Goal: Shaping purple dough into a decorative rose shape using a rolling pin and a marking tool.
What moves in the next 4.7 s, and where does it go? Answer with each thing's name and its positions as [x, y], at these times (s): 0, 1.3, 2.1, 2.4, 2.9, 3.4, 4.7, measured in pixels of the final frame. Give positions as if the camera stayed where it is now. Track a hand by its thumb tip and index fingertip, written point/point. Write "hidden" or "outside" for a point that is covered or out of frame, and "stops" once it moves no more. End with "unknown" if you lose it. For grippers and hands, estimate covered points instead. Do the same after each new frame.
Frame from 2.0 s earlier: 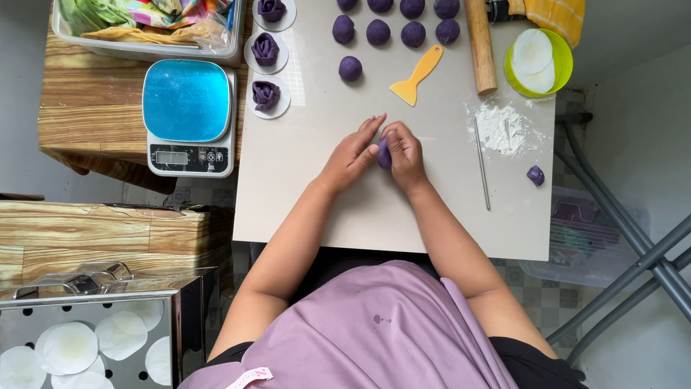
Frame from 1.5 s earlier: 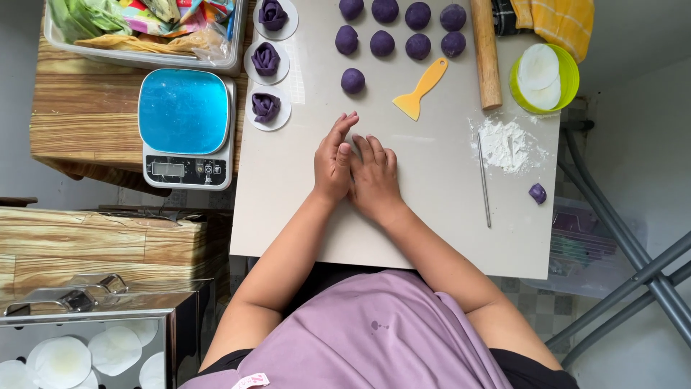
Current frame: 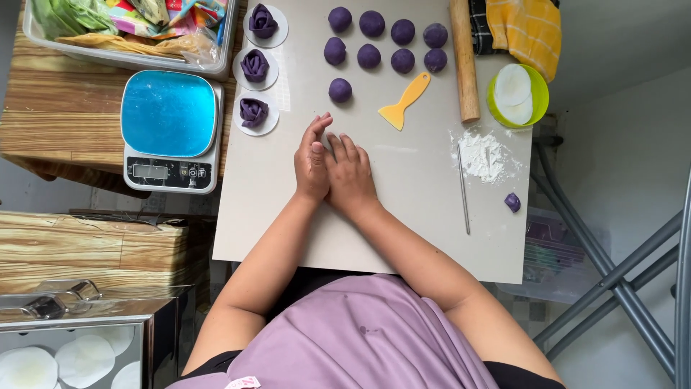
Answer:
purple dough piece: hidden [350, 197] [361, 198] [362, 199] [359, 198] [350, 174] [347, 173]
left hand: [315, 144]/[331, 120] [301, 143]/[323, 127] [367, 174]/[358, 167] [369, 176]/[357, 177] [374, 182]/[355, 188] [357, 159]/[353, 146] [344, 140]/[347, 152]
right hand: [322, 176]/[321, 151] [324, 146]/[330, 130] [392, 120]/[384, 116] [386, 123]/[378, 117] [384, 123]/[375, 118] [385, 123]/[376, 120] [350, 155]/[345, 135]

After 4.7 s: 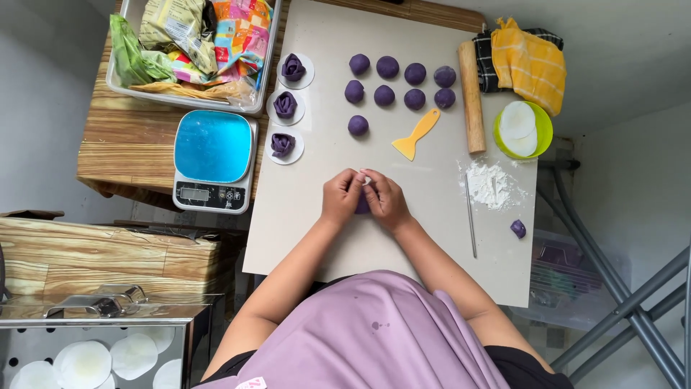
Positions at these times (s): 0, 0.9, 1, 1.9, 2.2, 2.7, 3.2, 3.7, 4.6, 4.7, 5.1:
left hand: [361, 173]/[363, 183] [338, 183]/[335, 162] [339, 189]/[334, 166] [345, 187]/[344, 179] [354, 203]/[349, 181] [359, 192]/[354, 169] [385, 213]/[373, 171] [355, 214]/[337, 164] [357, 210]/[333, 164] [358, 211]/[336, 165] [365, 227]/[360, 190]
right hand: [366, 187]/[362, 170] [354, 170]/[351, 155] [354, 172]/[351, 157] [357, 175]/[353, 162] [367, 183]/[363, 169] [365, 176]/[361, 163] [373, 180]/[371, 165] [342, 188]/[349, 154] [413, 139]/[412, 137] [452, 129]/[462, 120] [472, 132]/[488, 111]

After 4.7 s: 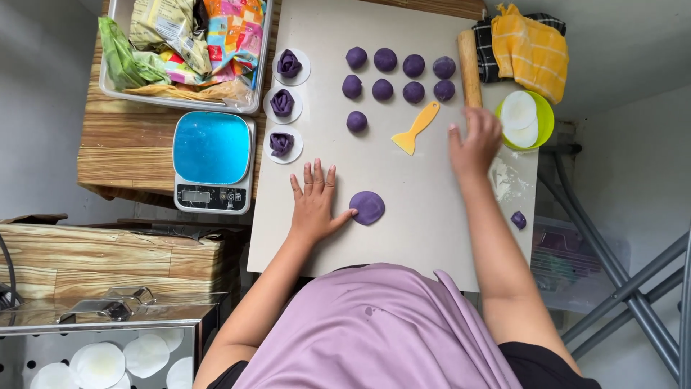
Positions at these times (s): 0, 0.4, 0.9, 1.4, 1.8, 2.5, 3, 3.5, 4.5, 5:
wooden rolling pin: [471, 85] [471, 90] [485, 134] [372, 208] [368, 205] [369, 212] [367, 191] [366, 196] [369, 217] [369, 195]
left hand: [356, 212]/[333, 167] [364, 228]/[357, 191] [368, 231]/[367, 197] [354, 177]/[337, 148] [349, 183]/[326, 154] [348, 197]/[328, 167] [350, 159]/[321, 128] [346, 165]/[317, 136] [350, 215]/[334, 186] [357, 172]/[333, 139]
right hand: [449, 127]/[459, 118] [470, 128]/[486, 106] [436, 176]/[465, 155] [384, 220]/[384, 200] [373, 206]/[386, 171] [372, 211]/[392, 169] [372, 166]/[401, 126] [373, 175]/[399, 136] [374, 227]/[401, 188] [377, 178]/[397, 142]

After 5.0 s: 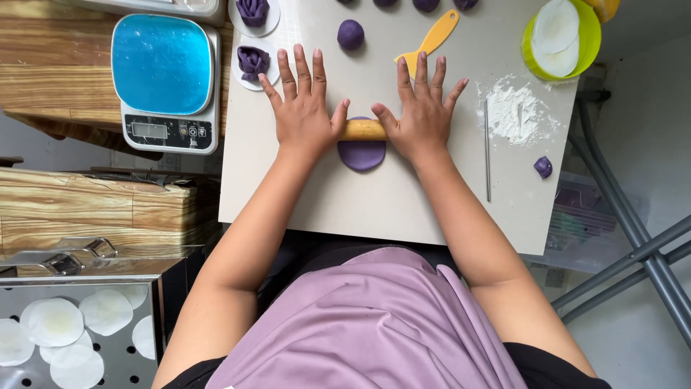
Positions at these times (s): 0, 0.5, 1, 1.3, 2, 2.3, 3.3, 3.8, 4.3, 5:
purple dough piece: [362, 146] [362, 146] [362, 146] [362, 146] [362, 146] [362, 146] [363, 148] [368, 151] [387, 166] [365, 146]
wooden rolling pin: [363, 130] [365, 129] [363, 157] [363, 162] [367, 128] [365, 148] [496, 114] [487, 112] stops
left hand: [348, 100]/[317, 51] [350, 100]/[311, 49] [351, 161]/[320, 117] [353, 170]/[319, 125] [359, 103]/[320, 48] [357, 148]/[325, 105] [373, 154]/[351, 108] [366, 132]/[364, 129] [371, 157]/[364, 141] [373, 186]/[352, 141]
right hand: [373, 107]/[402, 59] [376, 102]/[399, 61] [374, 169]/[398, 126] [373, 182]/[399, 139] [381, 105]/[404, 68] [379, 149]/[396, 111] [477, 156]/[460, 140] [471, 155]/[453, 140] stops

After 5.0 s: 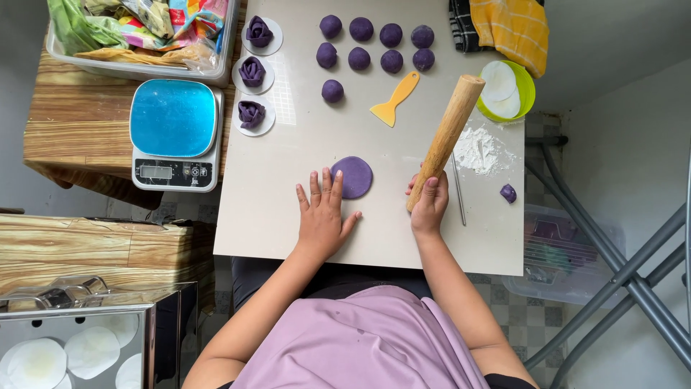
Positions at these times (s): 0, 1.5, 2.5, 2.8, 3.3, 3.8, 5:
left hand: [360, 213]/[339, 174] [366, 224]/[347, 181] [376, 232]/[368, 185] [381, 229]/[371, 183] [387, 226]/[375, 178] [389, 220]/[373, 172] [370, 217]/[357, 171]

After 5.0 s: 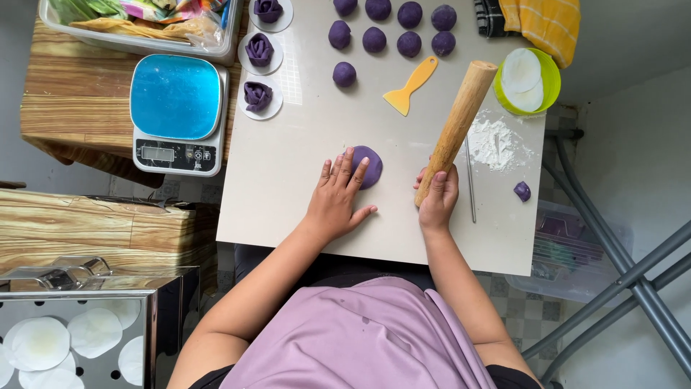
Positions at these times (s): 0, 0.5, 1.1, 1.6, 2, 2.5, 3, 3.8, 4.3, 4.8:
wooden rolling pin: [457, 131] [454, 131] [454, 132] [454, 131] [372, 166] [367, 174] [365, 152] [363, 147] [365, 166] [364, 172]
left hand: [377, 210]/[367, 161] [364, 210]/[349, 168] [362, 210]/[346, 168] [368, 215]/[352, 169] [339, 183]/[307, 143] [357, 160]/[327, 116] [357, 129]/[326, 86] [346, 104]/[307, 68] [353, 147]/[318, 108] [354, 160]/[324, 118]
right hand: [446, 172]/[433, 160] [444, 171]/[431, 160] [444, 172]/[432, 161] [441, 172]/[430, 162] [386, 191]/[399, 171] [375, 184]/[388, 147] [377, 127]/[393, 99] [378, 111]/[398, 77] [378, 152]/[393, 121] [377, 158]/[395, 123]

